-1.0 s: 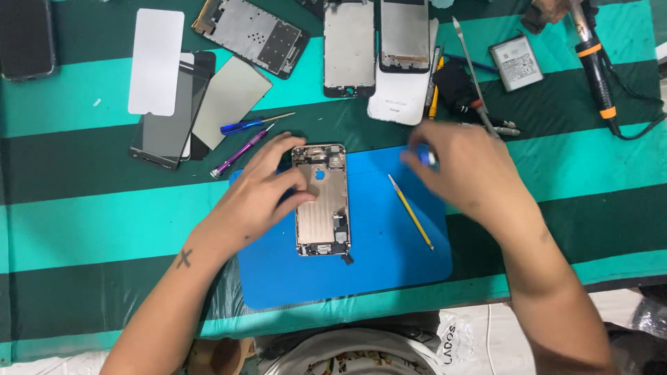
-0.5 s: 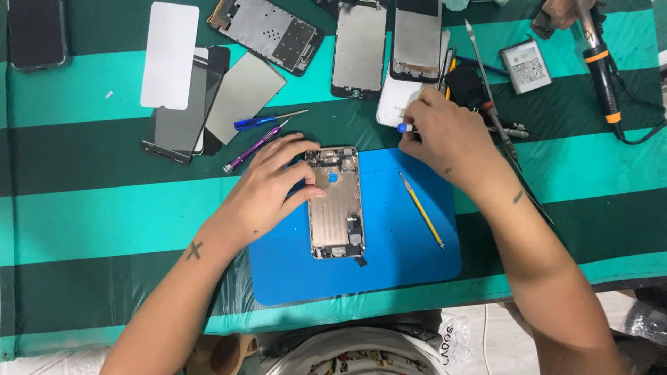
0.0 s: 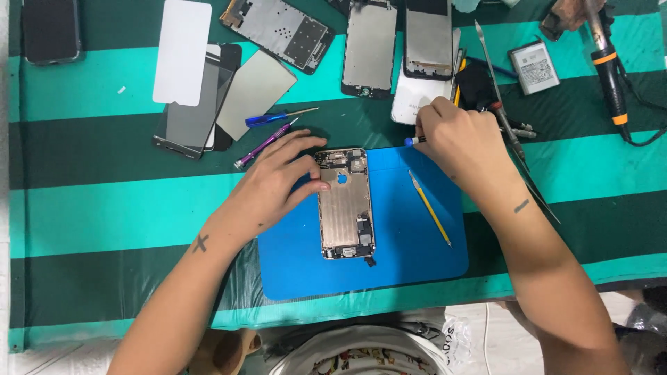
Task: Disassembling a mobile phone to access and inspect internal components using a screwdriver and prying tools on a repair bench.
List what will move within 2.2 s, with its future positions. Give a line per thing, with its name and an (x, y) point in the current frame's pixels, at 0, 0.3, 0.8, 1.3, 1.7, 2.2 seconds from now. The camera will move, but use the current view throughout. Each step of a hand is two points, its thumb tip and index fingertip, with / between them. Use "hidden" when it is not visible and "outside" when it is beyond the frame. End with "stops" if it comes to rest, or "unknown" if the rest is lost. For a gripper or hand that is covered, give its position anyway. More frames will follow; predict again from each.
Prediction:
white phone back cover: (415, 94) (435, 62) (447, 80) (407, 34) (340, 120) (365, 119)
small screwdriver with blue cap: (414, 141) (506, 68) (538, 36) (534, 28) (418, 128) (453, 121)
purple precision screwdriver: (265, 144) (265, 144) (265, 144) (258, 138) (270, 141) (252, 156)
left hand: (326, 183)/(313, 180) (326, 188)/(315, 180) (320, 181)/(308, 178) (282, 135)/(276, 140) (299, 133)/(290, 135) (363, 124)/(354, 117)
right hand: (427, 138)/(429, 127) (480, 78)/(492, 67) (512, 56)/(511, 78) (492, 39)/(491, 43) (429, 124)/(414, 119) (451, 123)/(441, 110)

